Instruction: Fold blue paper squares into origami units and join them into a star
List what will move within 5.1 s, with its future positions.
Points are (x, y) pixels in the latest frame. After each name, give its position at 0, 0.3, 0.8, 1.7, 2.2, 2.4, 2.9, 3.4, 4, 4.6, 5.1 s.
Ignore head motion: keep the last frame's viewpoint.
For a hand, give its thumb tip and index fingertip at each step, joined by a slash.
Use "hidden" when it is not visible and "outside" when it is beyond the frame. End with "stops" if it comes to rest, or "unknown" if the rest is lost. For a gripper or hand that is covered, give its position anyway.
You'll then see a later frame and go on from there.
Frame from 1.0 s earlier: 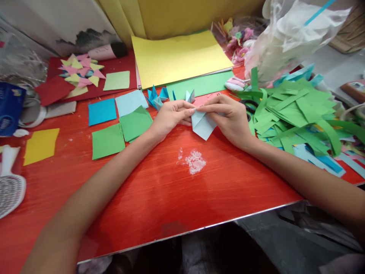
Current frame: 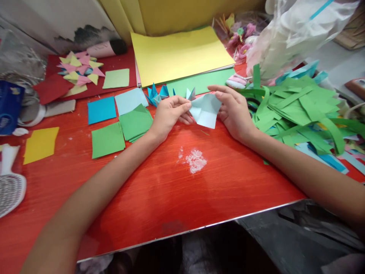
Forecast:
light blue origami paper: (206, 110) (205, 98) (207, 90) (205, 98) (203, 97) (204, 99) (205, 101) (204, 108) (203, 108) (201, 115) (200, 117)
left hand: (194, 101)/(191, 106) (191, 103)/(188, 107) (201, 112)/(194, 117) (199, 106)/(191, 111) (198, 107)/(190, 109) (200, 108)/(190, 109) (203, 111)/(192, 104) (197, 105)/(188, 100) (196, 108)/(192, 97) (190, 107)/(192, 99) (188, 104)/(191, 101)
right hand: (212, 95)/(203, 92) (202, 108)/(201, 108) (204, 105)/(202, 111) (200, 109)/(201, 119) (196, 116)/(199, 122) (193, 119)/(197, 126) (194, 123)/(196, 125) (196, 116)/(199, 124) (204, 108)/(198, 105) (206, 108)/(196, 101) (207, 108)/(197, 106)

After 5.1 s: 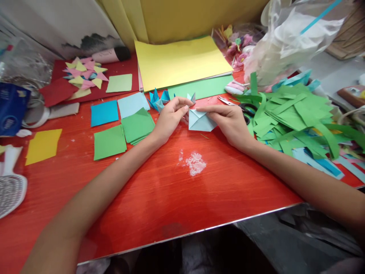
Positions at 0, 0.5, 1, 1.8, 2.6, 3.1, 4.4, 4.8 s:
light blue origami paper: (201, 121) (204, 124) (203, 127) (203, 121) (203, 123) (204, 124) (203, 99) (201, 104)
left hand: (189, 108)/(192, 106) (193, 112)/(193, 108) (198, 115)/(197, 111) (195, 112)/(196, 108) (193, 113)/(197, 111) (197, 113)/(197, 112) (199, 115)/(201, 102) (198, 112)/(196, 111)
right hand: (208, 113)/(197, 110) (205, 112)/(197, 115) (200, 115)/(199, 116) (203, 112)/(198, 110) (203, 112)/(200, 114) (203, 114)/(199, 115) (203, 110)/(203, 113) (200, 114)/(198, 115)

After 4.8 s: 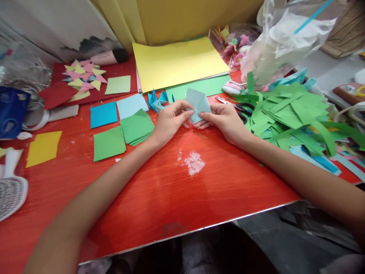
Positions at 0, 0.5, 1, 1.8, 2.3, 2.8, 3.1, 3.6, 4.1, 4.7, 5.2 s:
light blue origami paper: (198, 104) (198, 105) (198, 108) (201, 102) (204, 100) (204, 100) (197, 109) (198, 114) (199, 117) (201, 120) (199, 117)
left hand: (196, 112)/(193, 111) (195, 114)/(194, 112) (199, 120)/(196, 98) (201, 122)/(196, 99) (201, 124)/(200, 112) (203, 119)/(192, 121) (202, 113)/(190, 116) (196, 111)/(190, 117) (192, 112)/(195, 105) (193, 113)/(201, 110) (194, 112)/(198, 106)
right hand: (198, 114)/(195, 115) (196, 116)/(193, 116) (197, 115)/(196, 117) (200, 111)/(200, 116) (203, 107)/(206, 113) (202, 107)/(205, 113) (200, 111)/(198, 116) (203, 107)/(201, 116) (203, 108)/(199, 106) (204, 108)/(201, 106) (202, 108)/(197, 110)

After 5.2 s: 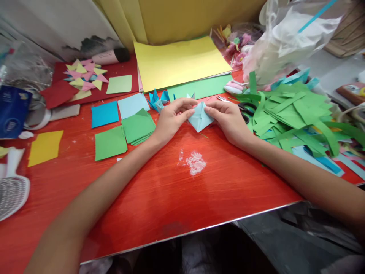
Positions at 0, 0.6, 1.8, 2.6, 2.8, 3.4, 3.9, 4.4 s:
light blue origami paper: (200, 117) (202, 121) (200, 128) (197, 111) (199, 112) (193, 112) (193, 124) (194, 117)
left hand: (195, 112)/(200, 106) (198, 113)/(201, 112) (200, 116)/(195, 118) (198, 111)/(194, 110) (196, 112)/(194, 108) (190, 107)/(192, 94) (199, 115)/(198, 107) (197, 114)/(192, 116)
right hand: (203, 108)/(199, 110) (203, 109)/(200, 113) (197, 120)/(199, 123) (201, 111)/(198, 111) (202, 111)/(200, 107) (198, 119)/(195, 116) (199, 114)/(204, 114) (197, 117)/(199, 119)

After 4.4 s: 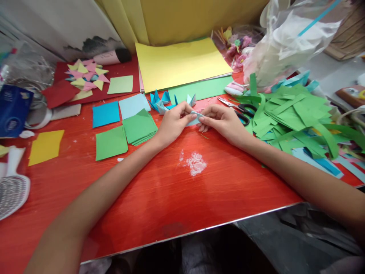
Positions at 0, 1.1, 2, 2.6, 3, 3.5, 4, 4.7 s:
left hand: (198, 115)/(192, 117) (200, 116)/(194, 121) (195, 116)/(196, 111) (192, 115)/(199, 111) (191, 115)/(199, 115) (196, 114)/(197, 113) (196, 115)/(197, 114) (198, 115)/(195, 107)
right hand: (198, 118)/(200, 120) (200, 116)/(202, 119) (201, 113)/(205, 109) (205, 113)/(205, 111) (203, 113)/(204, 112) (202, 113)/(202, 108) (203, 113)/(207, 112) (201, 115)/(203, 112)

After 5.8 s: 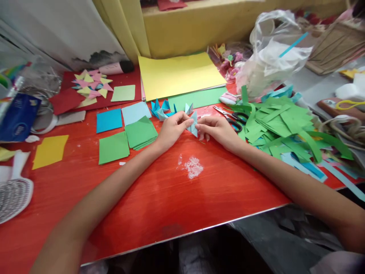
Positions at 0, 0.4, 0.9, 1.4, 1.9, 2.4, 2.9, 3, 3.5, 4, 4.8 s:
light blue origami paper: (193, 125) (196, 123) (191, 123) (190, 125) (194, 126) (210, 141) (220, 161) (220, 160) (193, 121) (187, 117) (189, 118)
dark blue folded origami unit: (175, 108) (175, 108) (175, 108) (175, 108) (175, 108) (175, 108) (180, 110) (181, 110) (186, 112) (198, 115) (205, 116)
left hand: (194, 120)/(191, 124) (202, 133)/(208, 117) (195, 119)/(195, 119) (196, 120)/(190, 127) (194, 118)/(188, 121) (211, 144)/(209, 150) (212, 160)/(211, 161) (213, 161)/(211, 161) (196, 122)/(192, 132) (189, 117)/(192, 120) (190, 121)/(191, 119)
right hand: (195, 126)/(196, 132) (199, 124)/(201, 130) (196, 125)/(193, 122) (194, 129)/(194, 133) (192, 134)/(201, 137) (194, 140)/(191, 138) (175, 124)/(171, 106) (172, 121)/(166, 114) (192, 115)/(185, 107) (197, 119)/(194, 112) (201, 121)/(201, 117)

